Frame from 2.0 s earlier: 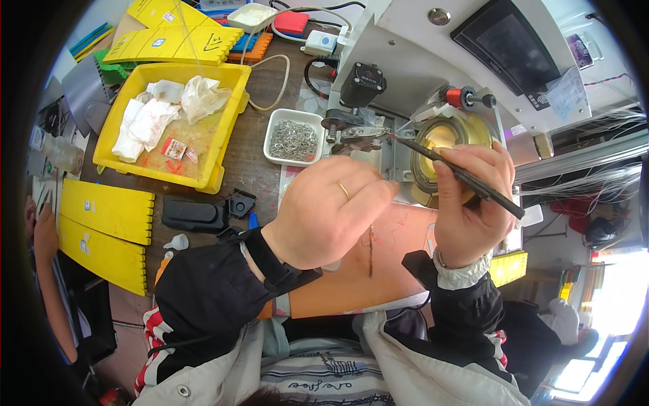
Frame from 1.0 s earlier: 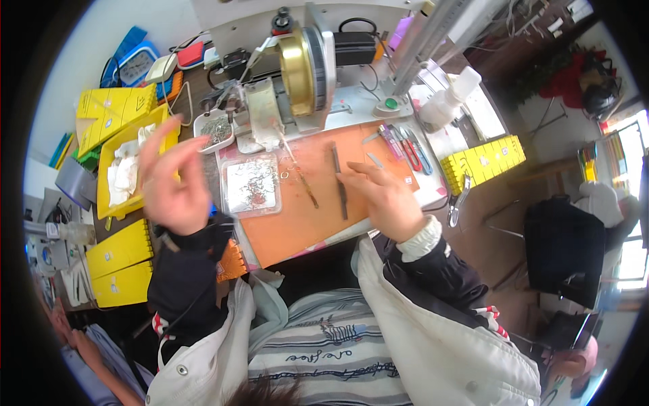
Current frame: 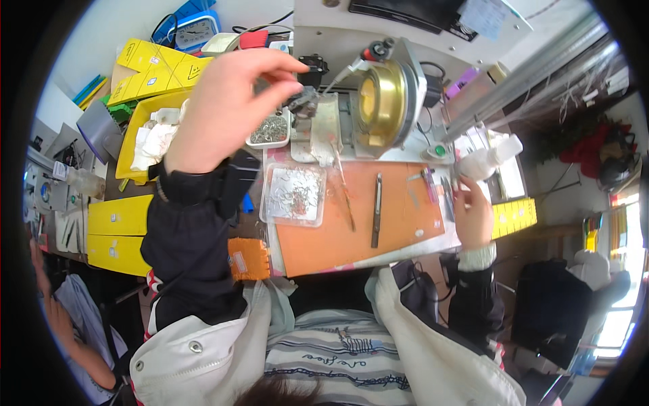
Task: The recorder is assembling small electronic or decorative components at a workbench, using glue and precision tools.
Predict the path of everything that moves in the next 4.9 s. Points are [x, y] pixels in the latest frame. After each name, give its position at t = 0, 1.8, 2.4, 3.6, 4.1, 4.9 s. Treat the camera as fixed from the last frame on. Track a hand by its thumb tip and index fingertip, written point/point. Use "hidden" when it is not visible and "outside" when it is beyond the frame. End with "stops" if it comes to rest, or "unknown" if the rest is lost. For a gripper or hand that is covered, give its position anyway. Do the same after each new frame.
blue thread snips: [458, 188] [331, 116] [445, 195] [452, 200] stops
small fishing hook tied to thin line: hidden [318, 75] [287, 87] [310, 152] [299, 118] [320, 123]
left hand: [290, 87]/[297, 69] [303, 76]/[298, 79] [262, 102]/[260, 96] [292, 151]/[304, 158] [284, 117]/[299, 127] [310, 126]/[312, 123]
right hand: [462, 194]/[461, 181] [347, 115]/[335, 138] [450, 206]/[421, 205] [325, 129]/[317, 125] [319, 99]/[319, 102] [329, 125]/[324, 128]

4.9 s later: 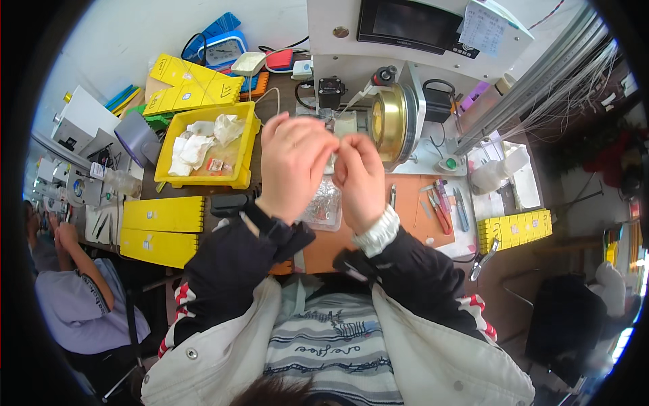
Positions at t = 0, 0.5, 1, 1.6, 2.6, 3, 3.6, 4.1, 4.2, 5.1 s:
small white needle-tip glue bottle: [516, 160] [516, 160] [516, 160] [539, 173] [407, 171] [398, 168] [395, 169] [395, 167] [403, 173] [553, 180]
small fishing hook tied to thin line: [338, 141] [347, 149] [353, 158] [351, 164] [359, 167] [359, 167] [361, 168] [361, 167] [361, 167] [349, 158]
left hand: [329, 145]/[330, 142] [337, 151]/[340, 146] [342, 160]/[347, 157] [342, 165]/[345, 160] [341, 176]/[348, 167] [342, 178]/[347, 169] [346, 180]/[349, 172] [349, 179]/[352, 171] [348, 179]/[352, 171] [340, 159]/[342, 155]
right hand: [346, 143]/[342, 146] [351, 148]/[346, 153] [484, 212]/[490, 204] [540, 175]/[533, 175] [459, 211]/[449, 179] [446, 217]/[441, 180] [441, 216]/[437, 180] [439, 211]/[435, 177] [450, 216]/[441, 181] [555, 176]/[553, 174]

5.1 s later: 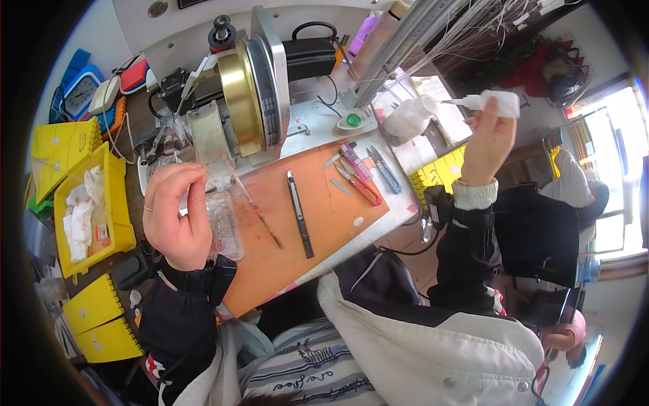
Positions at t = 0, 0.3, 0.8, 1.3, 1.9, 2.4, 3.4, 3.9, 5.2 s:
black utility knife: [300, 215] [300, 215] [302, 211] [352, 185] [270, 184] [257, 190] [262, 192] [274, 198] [340, 301]
small white needle-tip glue bottle: [493, 104] [436, 98] stops
left hand: [199, 176]/[195, 172] [195, 180]/[194, 173] [200, 177]/[193, 172] [207, 185]/[202, 178] [208, 187]/[202, 180] [210, 188]/[203, 182] [216, 193]/[210, 187] [222, 196]/[216, 187] [271, 313]/[282, 328]
right hand: [492, 99]/[486, 97] [453, 107]/[457, 105] [307, 225]/[301, 206] [357, 186]/[361, 198] [298, 221]/[292, 224] [275, 225]/[274, 224] [284, 200]/[295, 220] [296, 207]/[298, 229] [386, 269]/[359, 288]

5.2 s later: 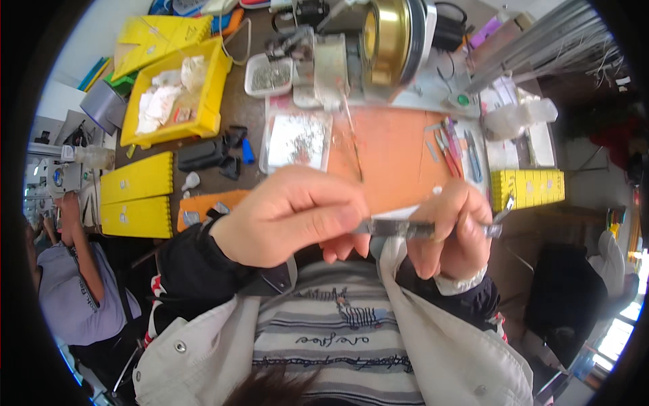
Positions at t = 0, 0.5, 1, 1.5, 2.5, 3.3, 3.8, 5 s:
black utility knife: [421, 229] [423, 239] [400, 211] [394, 252] [383, 258] [376, 252] [377, 239] [373, 260]
left hand: [360, 212]/[350, 240] [368, 237]/[355, 265] [309, 204]/[326, 185] [319, 236]/[343, 218] [328, 252]/[332, 270] [309, 255]/[333, 244] [312, 242]/[315, 233] [328, 260]/[313, 292]
right hand: [468, 218]/[434, 231] [471, 216]/[444, 237] [548, 219]/[447, 187] [407, 259]/[401, 266] [415, 261]/[388, 272] [410, 257]/[385, 264] [403, 247]/[398, 238] [395, 258]/[388, 260]

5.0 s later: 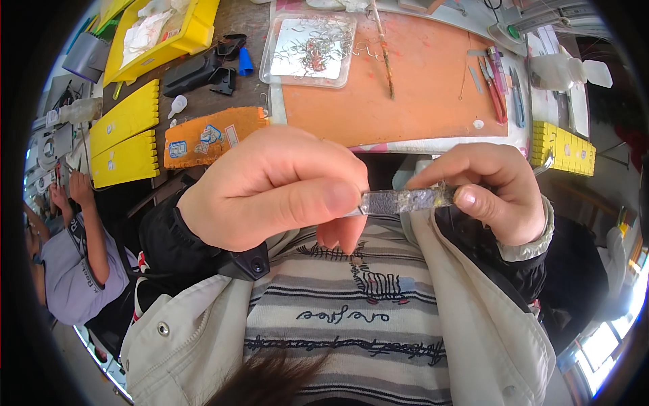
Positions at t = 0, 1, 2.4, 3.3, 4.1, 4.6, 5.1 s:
black utility knife: [418, 199] [413, 196] [402, 208] [441, 115] [431, 111] [467, 94] [444, 81]
left hand: [361, 193]/[325, 242] [356, 177]/[338, 231] [339, 233]/[310, 229] [135, 13]/[141, 2] [228, 50]/[239, 28] [288, 65]/[278, 66] outside
right hand: [444, 200]/[427, 202] [438, 205]/[445, 207] [427, 208]/[433, 201] [456, 130]/[429, 117] [443, 143]/[404, 154] [464, 119]/[458, 90] [463, 106]/[462, 76]

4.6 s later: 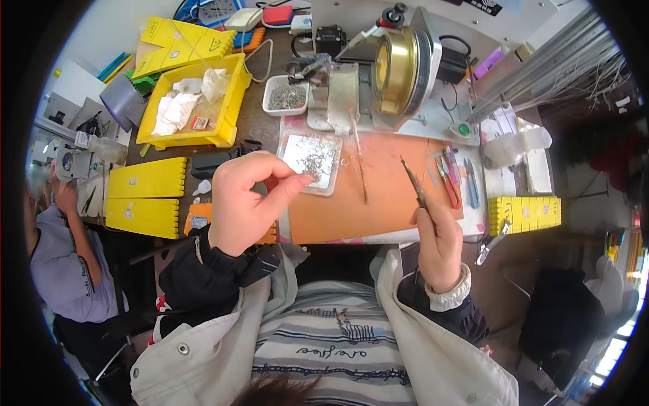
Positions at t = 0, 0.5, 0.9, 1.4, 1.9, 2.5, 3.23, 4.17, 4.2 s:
black utility knife: [419, 193] [406, 181] [401, 176] [413, 172] stops
small fishing hook tied to thin line: hidden hidden [371, 111] [340, 66] [328, 68] [314, 72] [495, 200] [510, 222] [509, 222]
left hand: [295, 182]/[289, 182] [350, 125]/[344, 98] [366, 112]/[365, 110] [333, 73]/[330, 73] [367, 75]/[369, 69] [305, 72]/[298, 72] [473, 207]/[483, 181] [517, 210]/[501, 203] [516, 212]/[499, 205]
right hand: [416, 212]/[412, 190] [421, 200]/[419, 176] [417, 194]/[420, 169] [447, 143]/[453, 116] [433, 75]/[435, 65] [461, 113]/[464, 111] [494, 205]/[502, 198] [493, 239]/[497, 225] [493, 243]/[496, 225]

